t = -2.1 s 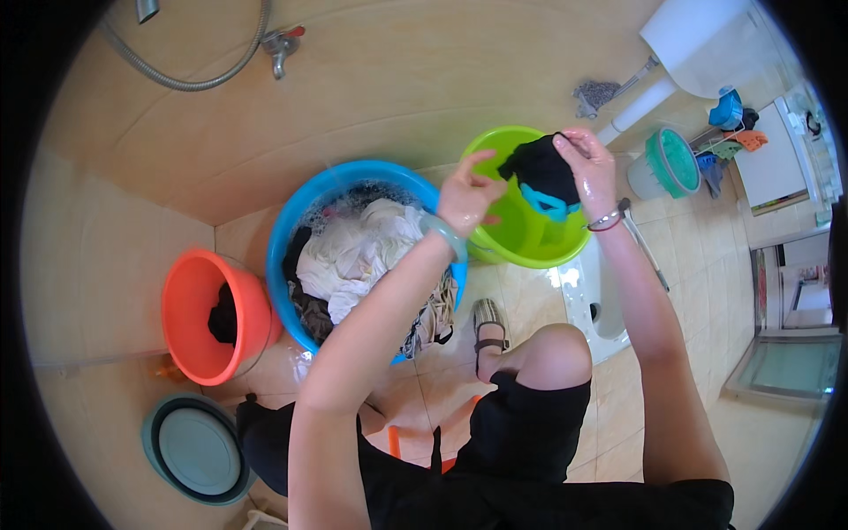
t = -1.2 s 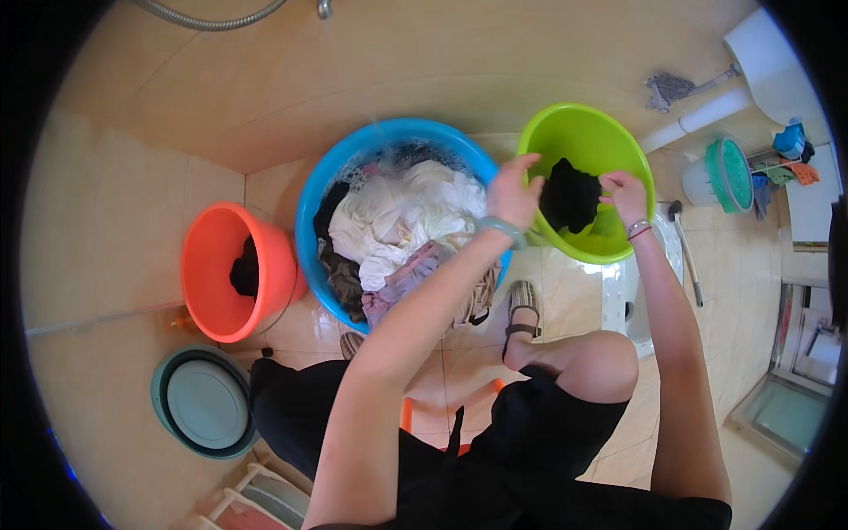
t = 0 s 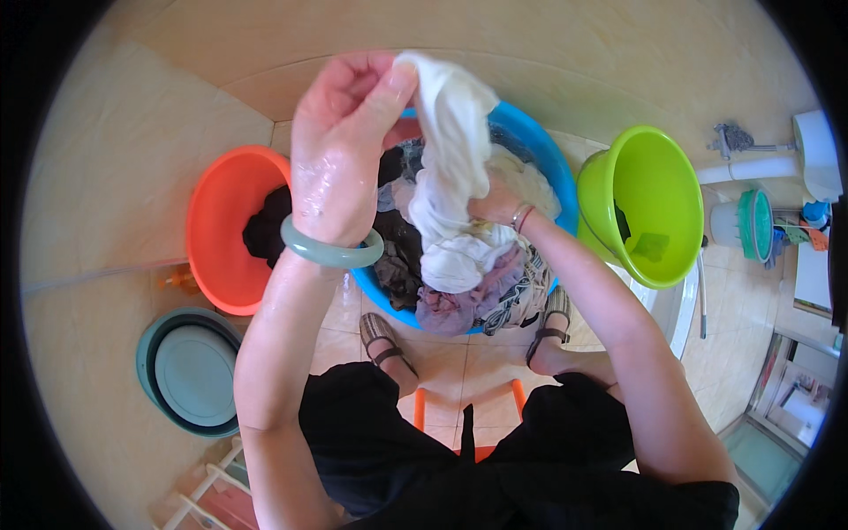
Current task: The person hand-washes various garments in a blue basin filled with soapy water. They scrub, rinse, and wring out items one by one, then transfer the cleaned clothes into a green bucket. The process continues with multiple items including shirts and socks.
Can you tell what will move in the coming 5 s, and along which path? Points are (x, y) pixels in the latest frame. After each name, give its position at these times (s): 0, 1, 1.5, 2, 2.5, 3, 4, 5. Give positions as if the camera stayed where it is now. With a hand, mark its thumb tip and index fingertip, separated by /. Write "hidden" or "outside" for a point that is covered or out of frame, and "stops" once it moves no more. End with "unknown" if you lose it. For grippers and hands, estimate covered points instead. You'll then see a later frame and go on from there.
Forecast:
white shirt: (450, 166) (443, 175) (450, 182) (439, 154) (432, 199) (428, 187) (440, 173) (451, 192)
left hand: (402, 68)/(405, 63) (446, 178)/(442, 151) (448, 174)/(445, 162) (416, 172)/(420, 172) (429, 185)/(453, 168) (437, 190)/(452, 178) (424, 169)/(459, 160) (447, 200)/(459, 188)
right hand: (456, 207)/(460, 156) (457, 179)/(459, 146) (461, 169)/(465, 168) (478, 155)/(477, 149) (441, 256)/(428, 219) (429, 184)/(439, 174) (477, 195)/(454, 186) (445, 168)/(453, 163)

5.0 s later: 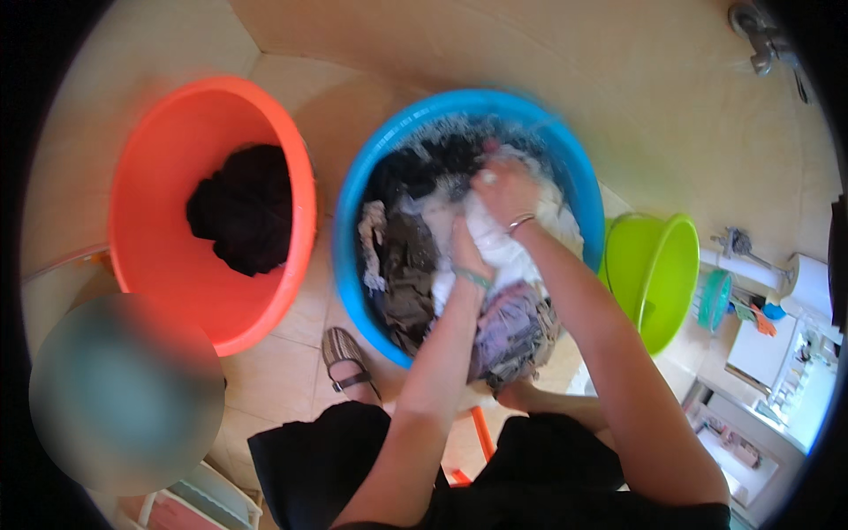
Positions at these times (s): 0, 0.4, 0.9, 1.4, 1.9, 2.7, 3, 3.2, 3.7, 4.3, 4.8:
white shirt: (493, 219) (509, 197) (481, 196) (520, 245) (488, 236) (512, 195) (485, 199) (471, 207) (526, 245) (478, 236) (509, 228)
left hand: (463, 213)/(478, 202) (492, 217)/(460, 190) (472, 190)/(456, 182) (482, 184)/(511, 189) (456, 207)/(488, 201) (491, 214)/(468, 187) (478, 197)/(461, 181) (453, 201)/(441, 197) (482, 187)/(498, 177) (458, 232)/(481, 218) (473, 226)/(476, 216)
right hand: (477, 179)/(487, 175) (549, 194)/(557, 182) (488, 197)/(491, 185) (528, 288)/(527, 271) (472, 253)/(479, 243) (556, 189)/(564, 170) (493, 204)/(498, 184) (485, 190)/(487, 181) (545, 298)/(539, 278) (461, 244)/(472, 240) (525, 188)/(533, 185)

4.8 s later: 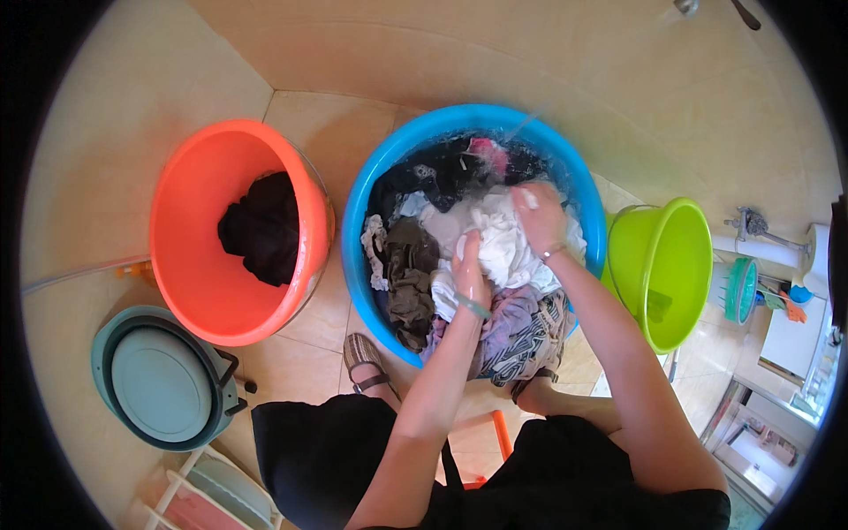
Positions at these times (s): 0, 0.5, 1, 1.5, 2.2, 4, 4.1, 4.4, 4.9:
white shirt: (504, 232) (501, 208) (480, 221) (496, 208) (557, 241) (515, 256) (531, 260) (575, 251) (549, 217)
left hand: (467, 233)/(472, 224) (494, 218)/(487, 186) (483, 208)/(465, 205) (478, 222)/(468, 191) (501, 217)/(524, 204) (473, 223)/(463, 204) (492, 227)/(479, 201) (584, 231)/(564, 209) (530, 162)/(505, 145)
right hand: (514, 192)/(524, 189) (512, 208)/(522, 192) (493, 207)/(497, 204) (512, 198)/(520, 185) (639, 239)/(632, 207) (554, 226)/(557, 225) (565, 224)/(567, 223) (615, 215)/(613, 189) (646, 184)/(632, 178)

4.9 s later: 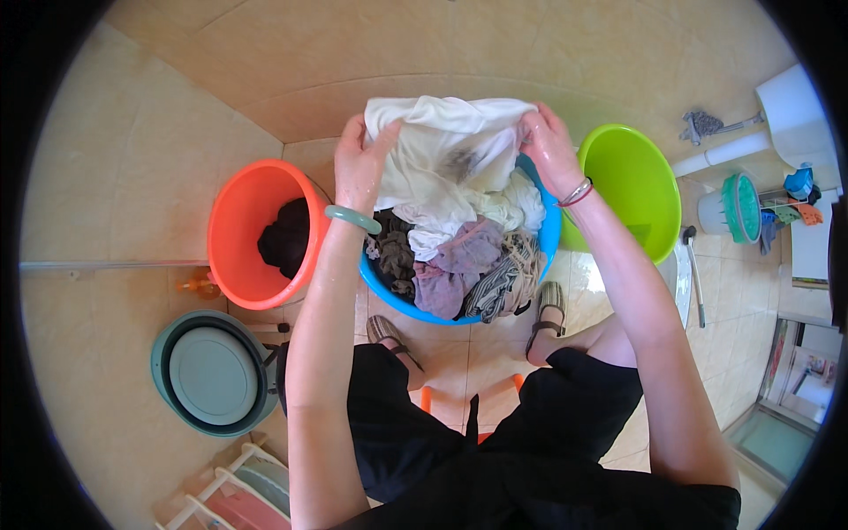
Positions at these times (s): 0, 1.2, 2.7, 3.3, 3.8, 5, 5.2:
white shirt: (444, 156) (465, 207) (466, 193) (479, 233) (454, 220) (472, 228) (475, 228)
left hand: (403, 125)/(397, 124) (462, 194)/(476, 189) (497, 219)/(472, 212) (468, 196)/(486, 197) (422, 194)/(460, 191) (494, 208)/(486, 192) (491, 211)/(480, 197)
right hand: (519, 113)/(511, 114) (480, 161)/(477, 155) (445, 196)/(462, 187) (472, 140)/(471, 157) (483, 155)/(469, 157) (430, 190)/(437, 186) (425, 188)/(441, 188)

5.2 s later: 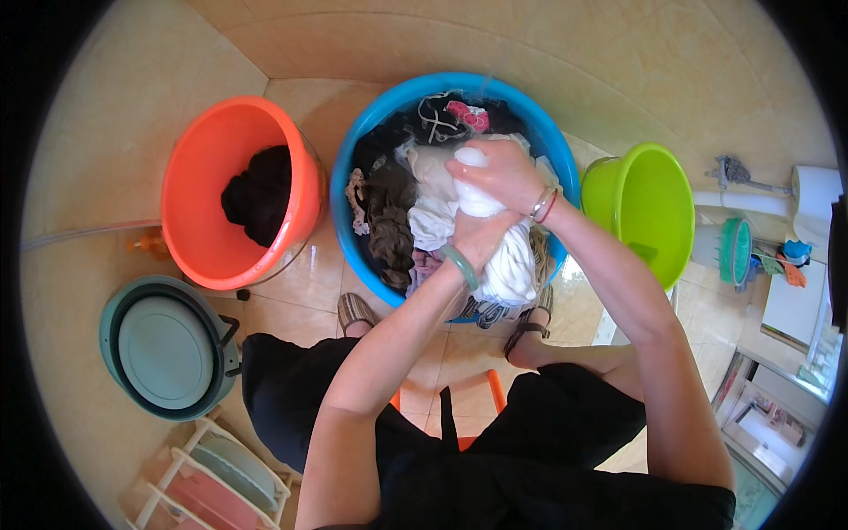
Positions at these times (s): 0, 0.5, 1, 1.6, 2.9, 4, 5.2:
white shirt: (496, 225) (488, 231) (611, 216) (638, 216) hidden hidden hidden
black garment with pink and patterned panel: (453, 119) (453, 119) (453, 119) (453, 119) (443, 136) (424, 166) (445, 157)
left hand: (518, 209)/(504, 188) (501, 209)/(490, 193) (620, 170)/(624, 173) (657, 186)/(639, 162) (425, 125)/(426, 123) (414, 134)/(431, 133) (431, 111)/(453, 107)
right hand: (448, 167)/(463, 168) (454, 164)/(462, 175) (635, 216)/(610, 204) (653, 232)/(644, 227) (442, 143)/(444, 129) (421, 147)/(426, 141) (412, 221)/(416, 198)

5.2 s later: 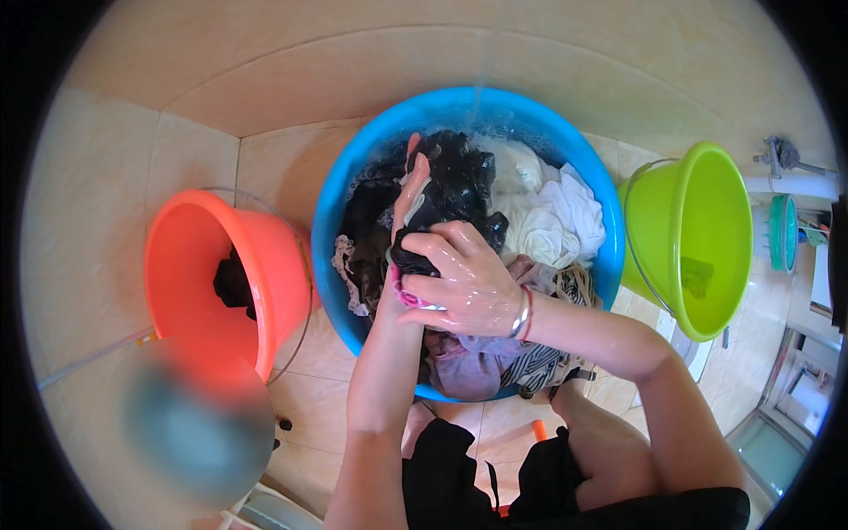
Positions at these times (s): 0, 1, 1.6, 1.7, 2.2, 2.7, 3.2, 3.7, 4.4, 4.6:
black garment with pink and patterned panel: (444, 212) (436, 184) (431, 209) (440, 222) (445, 210) (450, 179) (450, 185) (485, 275) (506, 230) (497, 236)
left hand: (413, 152)/(443, 137) (416, 184)/(393, 167) (396, 164)/(436, 152) (405, 161)/(437, 147) (406, 173)/(428, 160) (396, 187)/(388, 178) (432, 204)/(400, 182) (425, 200)/(457, 188) (445, 200)/(477, 189) (454, 196)/(470, 184)
right hand: (413, 310)/(411, 282) (463, 177)/(461, 142) (431, 251)/(421, 234) (426, 298)/(415, 284) (386, 251)/(405, 243) (471, 144)/(484, 124) (462, 163)/(469, 149) (508, 328)/(515, 280) (526, 184)/(531, 166) (524, 182)/(522, 150)

